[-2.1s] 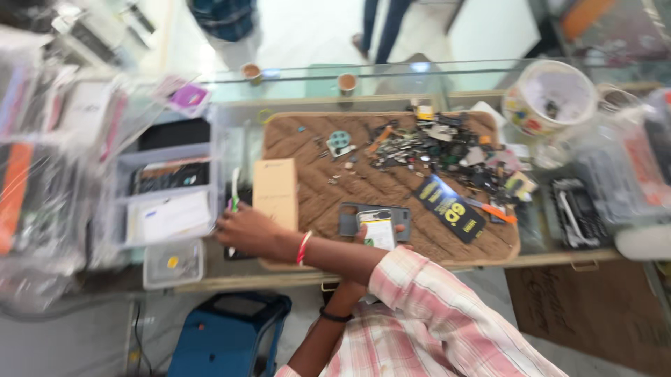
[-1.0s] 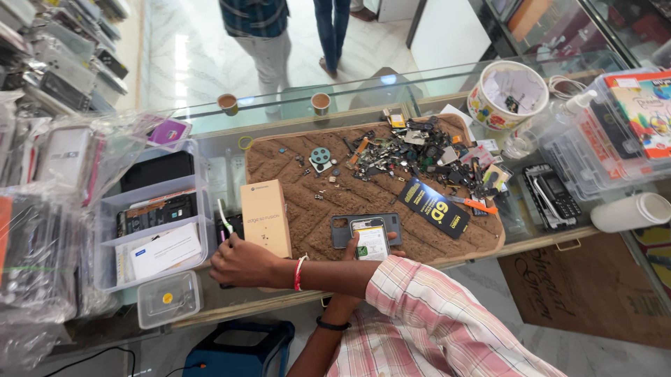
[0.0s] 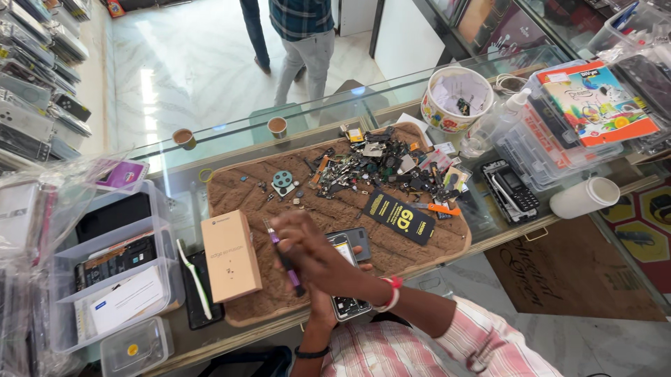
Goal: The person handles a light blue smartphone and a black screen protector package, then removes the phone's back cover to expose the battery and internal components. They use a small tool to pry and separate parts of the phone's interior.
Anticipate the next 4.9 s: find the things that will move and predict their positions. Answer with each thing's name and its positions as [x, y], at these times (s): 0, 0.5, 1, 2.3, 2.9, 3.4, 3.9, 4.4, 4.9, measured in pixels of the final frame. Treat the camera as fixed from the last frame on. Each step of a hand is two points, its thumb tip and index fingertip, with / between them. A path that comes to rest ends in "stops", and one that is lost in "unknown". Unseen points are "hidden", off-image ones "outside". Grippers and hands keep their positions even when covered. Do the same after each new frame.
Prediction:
small purple and black screwdriver: [286, 262] [410, 235] [433, 216] [420, 226] [418, 226] [418, 227] [420, 229] stops
left hand: [312, 265]/[336, 247] [320, 261]/[352, 248] [318, 259]/[340, 241] stops
right hand: [284, 247]/[273, 227] [402, 241]/[389, 213] [420, 221]/[416, 210] [411, 237]/[419, 206] stops

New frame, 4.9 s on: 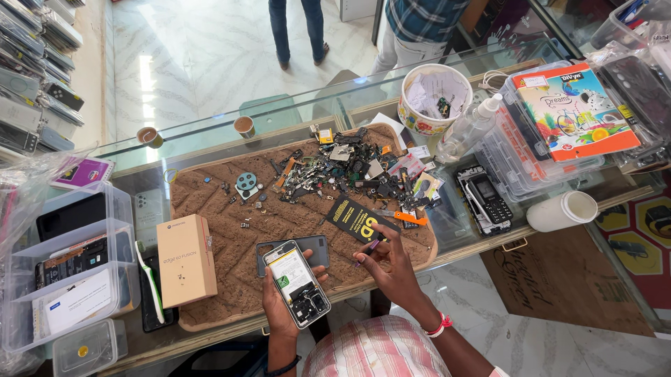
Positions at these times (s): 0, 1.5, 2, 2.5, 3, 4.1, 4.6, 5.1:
light blue smartphone with exposed battery: [297, 284] [332, 280] [339, 285] [339, 292] [339, 298] stops
small purple and black screwdriver: [370, 248] [371, 232] [377, 239] [375, 253] [400, 238] [401, 256] [387, 257] [410, 256]
left hand: [265, 269]/[293, 249] [301, 258]/[344, 240] [310, 263]/[349, 247] [310, 270]/[352, 257] [316, 280]/[353, 256] [325, 284]/[345, 251] [344, 295]/[355, 255] [310, 279]/[353, 258]
right hand: [360, 258]/[373, 225] [359, 238]/[374, 216] [364, 242]/[380, 223] [353, 252]/[356, 242] [388, 231]/[386, 243] [373, 253]/[372, 256] [375, 256]/[380, 259] [384, 251]/[390, 257]

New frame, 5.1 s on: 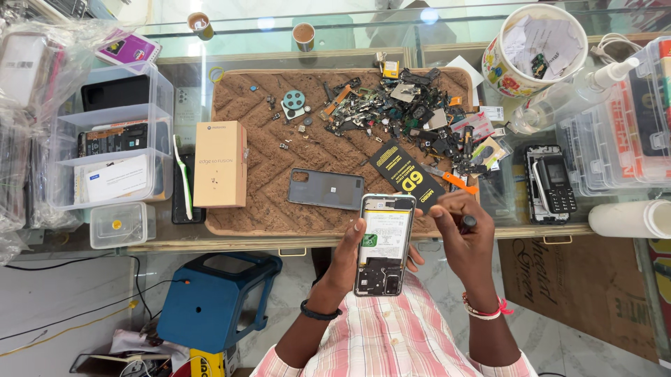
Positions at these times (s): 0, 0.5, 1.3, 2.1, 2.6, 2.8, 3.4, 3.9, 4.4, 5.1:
light blue smartphone with exposed battery: [385, 245] [387, 247] [388, 248] [388, 253] [391, 252] [395, 252] [392, 259] [396, 258] [407, 251] [415, 261]
small purple and black screwdriver: [467, 223] [451, 229] [465, 230] [475, 234] [468, 236] [459, 235] [470, 239] [478, 244] [456, 241] [472, 257]
left hand: [358, 218]/[405, 208] [373, 232]/[404, 211] [379, 236]/[404, 208] [364, 230]/[414, 220] [384, 242]/[405, 209] [398, 256]/[411, 209] [363, 235]/[419, 223] [382, 246]/[409, 214] [409, 276]/[419, 212] [406, 279]/[429, 220]
right hand: [439, 210]/[442, 217] [422, 205]/[426, 200] [426, 210]/[434, 205] [483, 213]/[478, 227] [426, 214]/[435, 207] [430, 212]/[438, 212] [476, 216]/[476, 231] [433, 220]/[442, 213] [437, 216]/[450, 216] [448, 223]/[459, 226]

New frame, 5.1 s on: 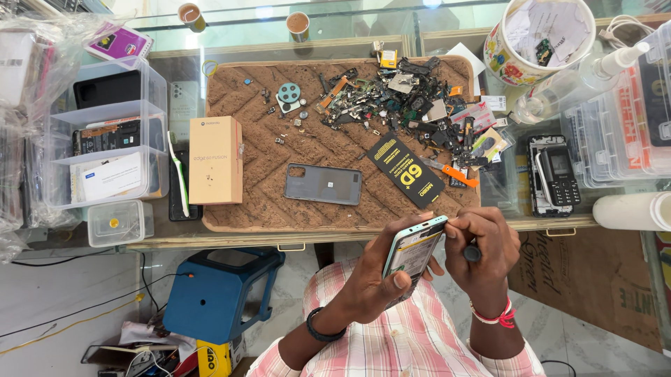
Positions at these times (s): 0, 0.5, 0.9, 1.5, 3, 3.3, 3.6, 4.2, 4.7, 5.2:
light blue smartphone with exposed battery: [411, 259] [413, 261] [406, 268] [402, 261] [395, 259] [392, 257] [393, 255] [388, 254] [386, 253] [382, 253]
small purple and black screwdriver: [472, 253] [469, 249] [497, 235] [491, 231] [487, 228] [471, 223] [472, 220] [477, 218] [469, 222] [457, 217]
left hand: [401, 279]/[427, 215] [402, 286]/[428, 222] [374, 253]/[424, 217] [375, 244]/[422, 219] [375, 236]/[410, 218] [377, 236]/[396, 213] [377, 236]/[390, 211] [357, 228]/[411, 226] [349, 221]/[413, 232] [352, 216]/[413, 233]
right hand: [448, 218]/[459, 221] [453, 228]/[461, 232] [476, 222]/[470, 236] [448, 219]/[443, 208] [442, 219]/[437, 204] [424, 216]/[418, 206] [421, 215]/[421, 203] [432, 215]/[421, 204] [423, 215]/[411, 198] [416, 201]/[414, 204]

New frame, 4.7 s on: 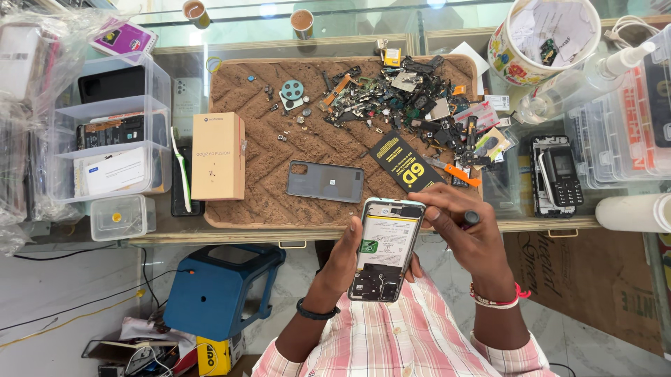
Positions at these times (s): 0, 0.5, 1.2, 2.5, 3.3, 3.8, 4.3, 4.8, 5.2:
light blue smartphone with exposed battery: [386, 250] [383, 249] [378, 249] [365, 200] [358, 214] [355, 209] [348, 206] [351, 206] [358, 209]
small purple and black screwdriver: [470, 220] [458, 215] [459, 200] [458, 177] [423, 207] [419, 225] [419, 233] [394, 239] [395, 227]
left hand: [349, 217]/[413, 229] [353, 212]/[414, 230] [352, 210]/[399, 226] [325, 161]/[389, 160] [315, 177]/[375, 171] [310, 174]/[359, 165] [297, 174]/[357, 152] [307, 180]/[331, 143] [316, 189]/[337, 154]
right hand: [424, 212]/[412, 195] [417, 198]/[415, 201] [414, 207]/[415, 211] [414, 167]/[410, 163] [384, 211]/[385, 160] [382, 218]/[377, 177] [386, 220]/[374, 196] [352, 250]/[371, 191] [355, 225]/[376, 200]

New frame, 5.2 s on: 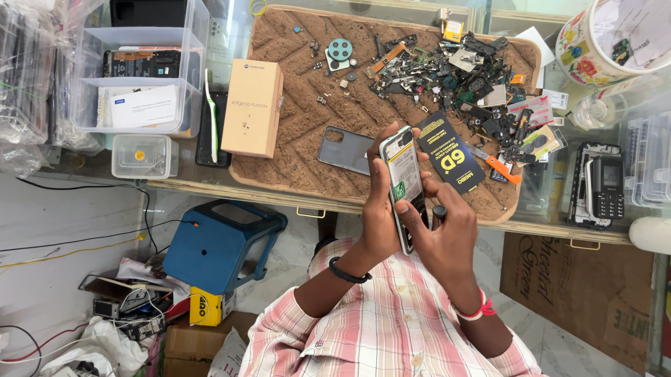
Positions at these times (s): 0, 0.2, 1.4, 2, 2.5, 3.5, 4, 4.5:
light blue smartphone with exposed battery: [405, 188] [399, 186] [406, 186] [415, 187] [414, 191] [409, 182] [414, 185] [345, 170]
small purple and black screwdriver: [438, 214] [447, 223] [442, 221] [443, 202] [444, 197] [449, 238] [457, 223] hidden
left hand: [367, 160]/[394, 125] [359, 157]/[388, 123] [371, 168]/[397, 129] [380, 175]/[410, 143] [380, 175]/[409, 143] [390, 176]/[411, 137] [383, 159]/[415, 133] [298, 154]/[316, 128]
right hand: [397, 205]/[420, 183] [404, 211]/[419, 174] [403, 201]/[424, 181] [404, 190]/[436, 177] [400, 182]/[432, 177] [413, 202]/[421, 192] [436, 209]/[438, 214] [390, 198]/[380, 196]

